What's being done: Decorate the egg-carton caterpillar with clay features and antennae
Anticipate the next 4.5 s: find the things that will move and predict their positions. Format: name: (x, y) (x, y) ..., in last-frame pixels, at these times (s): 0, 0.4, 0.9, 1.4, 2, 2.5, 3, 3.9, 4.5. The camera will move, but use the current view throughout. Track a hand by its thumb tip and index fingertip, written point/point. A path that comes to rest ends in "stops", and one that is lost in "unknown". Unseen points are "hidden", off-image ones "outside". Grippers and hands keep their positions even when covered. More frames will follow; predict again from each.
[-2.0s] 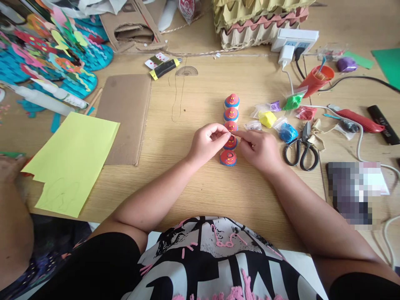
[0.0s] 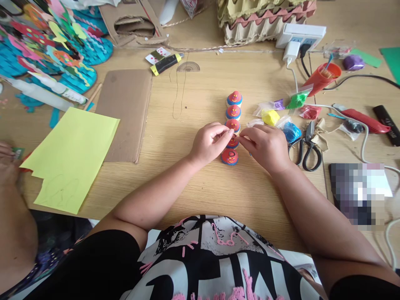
left hand: (234, 129)/(232, 140) (234, 129)/(230, 140) (235, 129)/(231, 141) (234, 130)/(230, 140) (234, 130)/(230, 142) (232, 126)/(235, 135) (229, 126)/(225, 142) (233, 130)/(226, 144) (236, 136)/(239, 126)
right hand: (237, 135)/(239, 138) (238, 135)/(240, 137) (237, 136)/(239, 137) (237, 135)/(239, 138) (250, 125)/(241, 133) (281, 101)/(249, 119) (243, 127)/(243, 146) (241, 129)/(242, 147) (298, 99)/(246, 98)

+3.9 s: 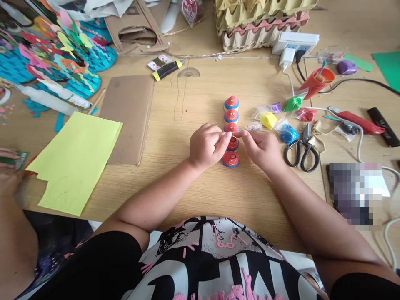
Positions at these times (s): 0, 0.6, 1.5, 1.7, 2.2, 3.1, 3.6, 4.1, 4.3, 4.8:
thin black clay strip: hidden (241, 129) (238, 135) (240, 141) (240, 139) (239, 138) (247, 137) (243, 137) stops
left hand: (231, 133)/(225, 146) (235, 138)/(237, 128) (236, 137)/(236, 135) (238, 141)/(237, 140) (238, 140)/(238, 137) (236, 138)/(237, 138) (232, 134)/(235, 128) (237, 140)/(238, 134) (240, 142)/(238, 138) (237, 139)/(235, 136)
right hand: (240, 132)/(241, 149) (292, 103)/(244, 102) (255, 124)/(236, 124) (243, 136)/(240, 144) (243, 141)/(239, 141) (242, 138)/(237, 142) (250, 125)/(251, 143) (247, 131)/(247, 138) (243, 135)/(244, 143) (243, 137)/(243, 142)

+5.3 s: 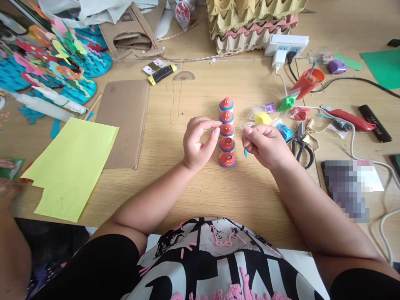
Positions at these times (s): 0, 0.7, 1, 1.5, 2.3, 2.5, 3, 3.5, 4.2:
thin black clay strip: (242, 132) (241, 133) (239, 133) (238, 133) (238, 135) (243, 133) (242, 133) (234, 138) (234, 135)
left hand: (218, 129)/(220, 125) (217, 129)/(219, 125) (217, 128)/(219, 125) (218, 129)/(220, 126) (225, 134)/(228, 132) (225, 134)/(228, 132) (225, 134)/(228, 132) (236, 143)/(234, 141) (229, 137)/(231, 135)
right hand: (241, 127)/(245, 144) (241, 129)/(245, 140) (240, 129)/(245, 137) (241, 126)/(244, 137) (240, 129)/(242, 140) (244, 124)/(246, 143) (244, 124)/(244, 140) (234, 136)/(237, 153) (234, 136)/(238, 143)

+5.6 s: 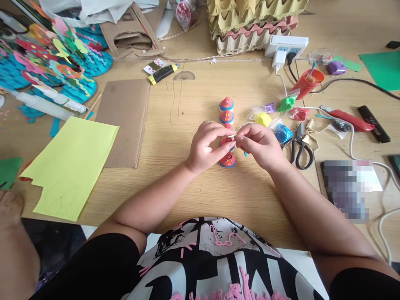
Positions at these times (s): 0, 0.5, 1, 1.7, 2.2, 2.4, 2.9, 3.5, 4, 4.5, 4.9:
left hand: (233, 141)/(234, 135) (232, 137)/(232, 137) (224, 131)/(227, 128) (225, 132)/(227, 131) (234, 141)/(234, 136) (231, 137)/(232, 138) (231, 138)/(230, 141) (234, 141)/(233, 136) (230, 135)/(229, 136) (231, 135)/(226, 139) (237, 145)/(236, 131)
right hand: (235, 137)/(238, 141) (239, 133)/(236, 143) (241, 128)/(242, 143) (238, 132)/(238, 143) (237, 135)/(236, 151) (249, 125)/(233, 145) (230, 144)/(229, 137) (236, 135)/(237, 147) (234, 139)/(233, 136) (237, 134)/(236, 145) (238, 132)/(236, 145)

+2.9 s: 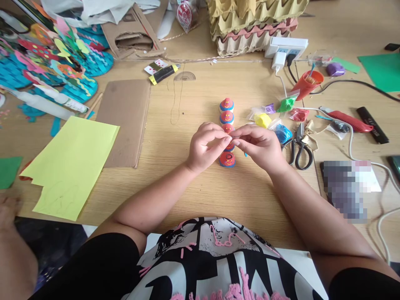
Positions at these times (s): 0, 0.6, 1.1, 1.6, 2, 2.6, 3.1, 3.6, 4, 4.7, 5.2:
red and blue egg-carton caterpillar: (227, 131) (227, 131) (227, 131) (227, 131) (227, 131) (227, 131) (227, 131) (227, 131) (228, 132) (226, 140) (226, 141)
thin black clay strip: (232, 138) (236, 137) (233, 135) (235, 136) (236, 134) (233, 135) (235, 130) (233, 130) (231, 129) (229, 132) (228, 134)
left hand: (231, 138)/(230, 141) (234, 141)/(233, 136) (230, 135)/(229, 136) (231, 135)/(226, 139) (237, 145)/(236, 131) (230, 135)/(231, 136) (231, 135)/(232, 131) (228, 131)/(228, 134) (226, 131)/(226, 134) (225, 131)/(224, 131) (226, 133)/(225, 135)
right hand: (231, 144)/(230, 137) (236, 135)/(237, 147) (234, 139)/(233, 136) (237, 134)/(236, 145) (238, 132)/(236, 145) (240, 130)/(236, 142) (240, 129)/(241, 133) (240, 127)/(241, 132) (234, 129)/(235, 132) (229, 130)/(232, 134) (228, 133)/(231, 137)

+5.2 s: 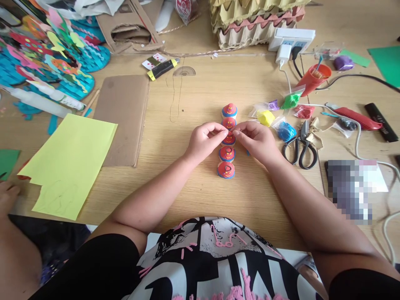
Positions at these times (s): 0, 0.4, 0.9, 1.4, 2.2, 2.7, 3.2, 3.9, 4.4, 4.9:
left hand: (228, 131)/(226, 133) (228, 132)/(226, 134) (229, 130)/(226, 132) (225, 122)/(221, 135) (226, 132)/(227, 133) (225, 132)/(227, 133) (225, 132)/(228, 132) (224, 132)/(229, 133) stops
right hand: (230, 132)/(233, 135) (227, 132)/(232, 135) (229, 128)/(234, 132) (238, 126)/(241, 139) (232, 134)/(232, 134) (233, 135)/(231, 134) (232, 134)/(231, 134) (233, 135)/(230, 135) (232, 132)/(229, 136) (234, 133)/(226, 133)

